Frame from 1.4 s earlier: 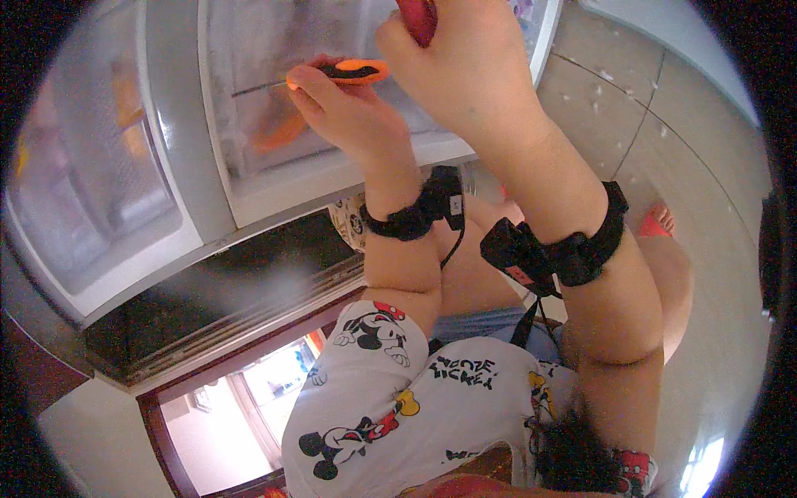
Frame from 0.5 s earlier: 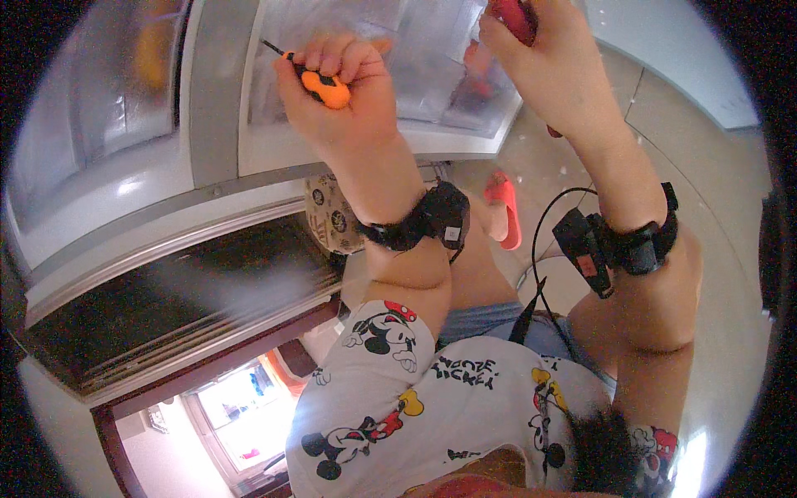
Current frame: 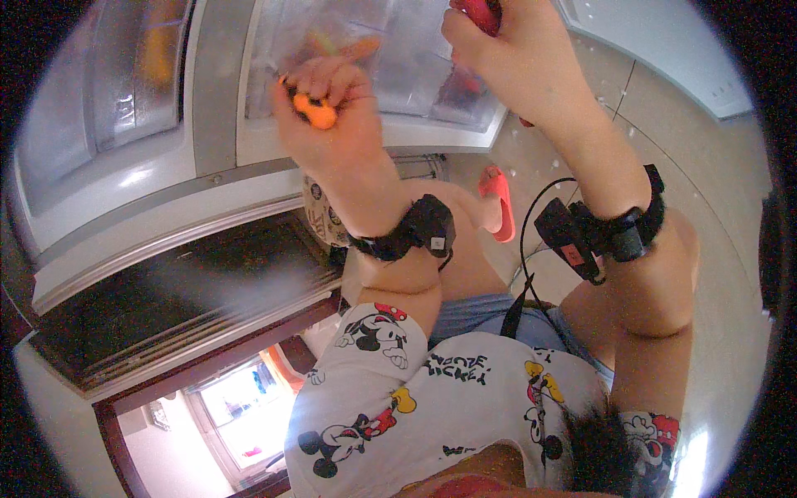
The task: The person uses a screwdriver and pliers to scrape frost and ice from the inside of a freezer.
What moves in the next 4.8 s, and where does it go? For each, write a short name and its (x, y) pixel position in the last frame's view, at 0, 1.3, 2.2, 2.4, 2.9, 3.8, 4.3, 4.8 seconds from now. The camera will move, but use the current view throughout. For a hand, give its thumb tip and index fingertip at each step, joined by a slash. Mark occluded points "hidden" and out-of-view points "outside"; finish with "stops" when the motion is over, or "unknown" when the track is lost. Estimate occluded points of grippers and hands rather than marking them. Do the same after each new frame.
orange and black screwdriver: (304, 103) (304, 83) (323, 69) (328, 54) (304, 53) (290, 55) (287, 66) (290, 57)
red-handled pliers: (481, 14) outside (498, 22) (476, 34) (375, 88) (344, 90) (347, 98) (345, 99)
left hand: (277, 81)/(289, 90) (283, 57)/(296, 64) (298, 42)/(308, 47) (306, 25)/(319, 29) (289, 45)/(304, 47) (275, 46)/(295, 42) (283, 52)/(291, 59) (285, 42)/(292, 51)
right hand: (461, 16)/outside (471, 12)/outside (468, 24)/outside (465, 44)/outside (415, 95)/(361, 67) (381, 83)/(322, 75) (378, 94)/(323, 83) (372, 97)/(319, 90)

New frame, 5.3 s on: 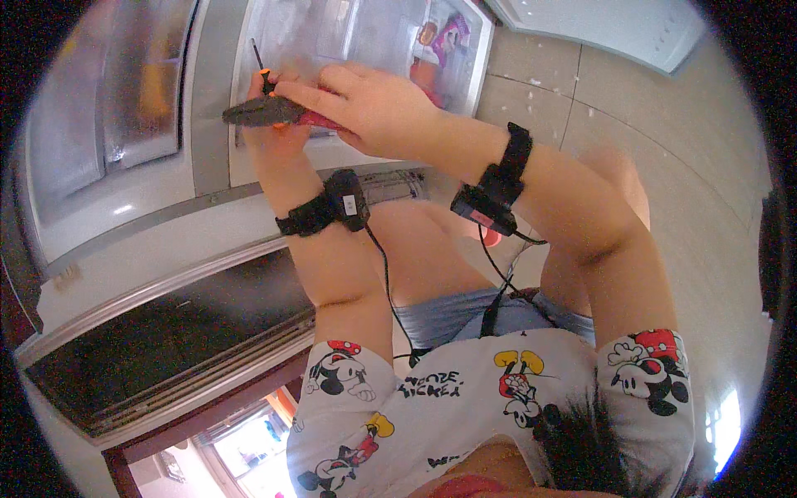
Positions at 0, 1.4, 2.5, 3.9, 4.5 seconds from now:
orange and black screwdriver: (268, 85) (284, 51) outside outside outside
red-handled pliers: (303, 116) (346, 51) (416, 3) outside outside
left hand: (252, 75)/(272, 81) (273, 26)/(291, 33) outside outside outside
right hand: (329, 121)/(282, 94) (374, 82)/(353, 26) (406, 31)/outside outside unknown

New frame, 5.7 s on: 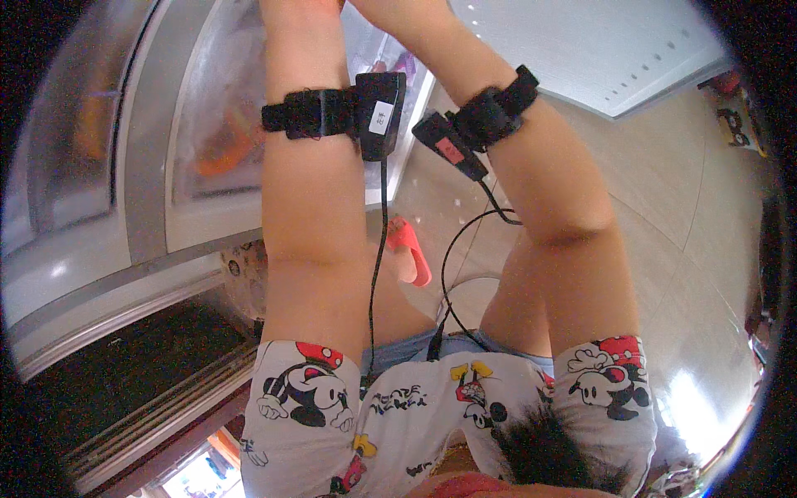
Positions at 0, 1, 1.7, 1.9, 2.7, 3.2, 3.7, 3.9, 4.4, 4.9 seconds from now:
red-handled pliers: hidden (395, 58) (399, 69) (404, 61) (392, 9) (397, 13) (407, 9) (418, 8) (421, 5) (425, 3)
right hand: outside outside outside outside (390, 2)/outside (387, 14)/outside (400, 3)/outside outside outside outside

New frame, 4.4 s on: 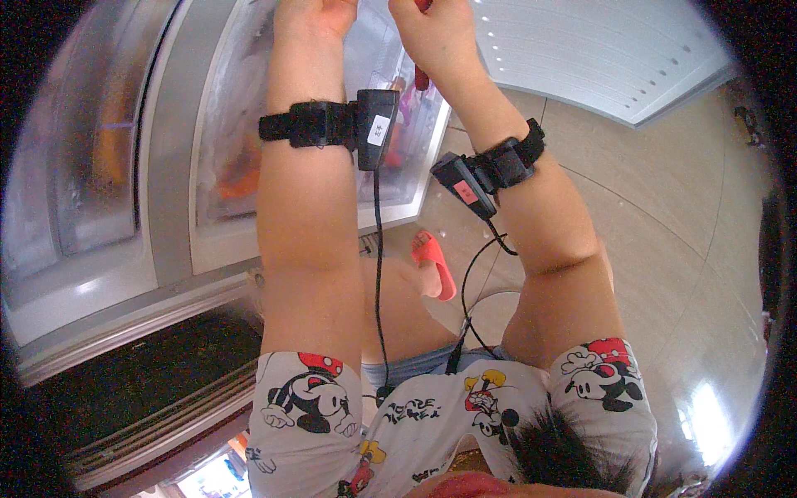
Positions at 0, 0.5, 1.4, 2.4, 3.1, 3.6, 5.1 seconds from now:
orange and black screwdriver: hidden hidden outside hidden outside (315, 81) (445, 150)
red-handled pliers: (423, 5) (428, 2) outside outside outside outside (473, 50)
left hand: outside outside outside outside outside (290, 76)/(312, 70) (455, 137)/(446, 136)
right hand: outside outside outside outside outside outside (455, 34)/(455, 42)

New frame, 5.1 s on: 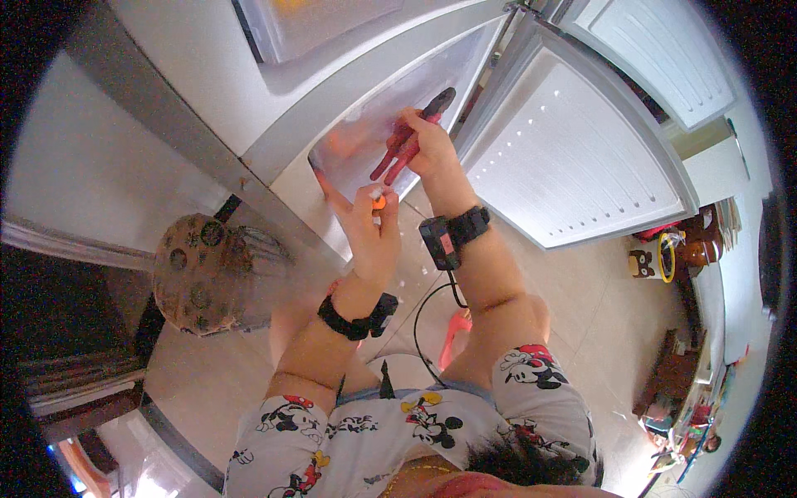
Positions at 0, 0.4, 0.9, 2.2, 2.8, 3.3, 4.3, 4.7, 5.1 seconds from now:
orange and black screwdriver: (377, 205) (374, 199) (334, 182) (354, 186) (385, 194) (324, 182) (314, 199) (317, 182) (321, 172)
red-handled pliers: (415, 126) (414, 124) (400, 121) (427, 128) (457, 183) (440, 180) (431, 199) (406, 202) (382, 227)
left hand: (389, 196)/(381, 194) (384, 190)/(378, 186) (352, 173)/(346, 169) (367, 184)/(362, 175) (373, 166)/(390, 169) (298, 146)/(312, 149) (293, 162)/(302, 166) (285, 142)/(297, 156) (291, 135)/(309, 145)
right hand: (406, 109)/(403, 115) (400, 106)/(400, 112) (379, 111)/(390, 111) (404, 121)/(411, 122) (453, 188)/(442, 179) (436, 191)/(426, 179) (424, 214)/(417, 201) (404, 225)/(411, 183) (375, 231)/(386, 189)

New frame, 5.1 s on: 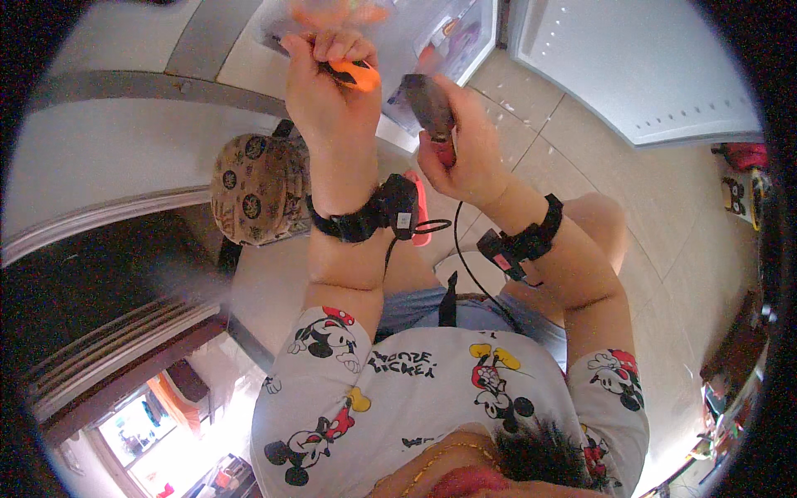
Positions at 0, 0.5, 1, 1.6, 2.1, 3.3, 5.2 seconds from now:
orange and black screwdriver: (336, 70) (335, 71) (346, 78) (351, 90) (352, 94) (346, 76) (355, 81)
red-handled pliers: (436, 127) (416, 93) (419, 119) (427, 113) (424, 118) (417, 105) (431, 105)
left hand: (283, 38)/(308, 41) (298, 34)/(309, 49) (284, 42)/(319, 51) (298, 44)/(323, 60) (303, 45)/(326, 64) (298, 34)/(323, 51) (295, 35)/(325, 54)
right hand: (429, 134)/(431, 75) (414, 116)/(411, 59) (418, 131)/(413, 68) (424, 127)/(424, 69) (424, 135)/(424, 76) (424, 120)/(423, 57) (427, 122)/(436, 58)

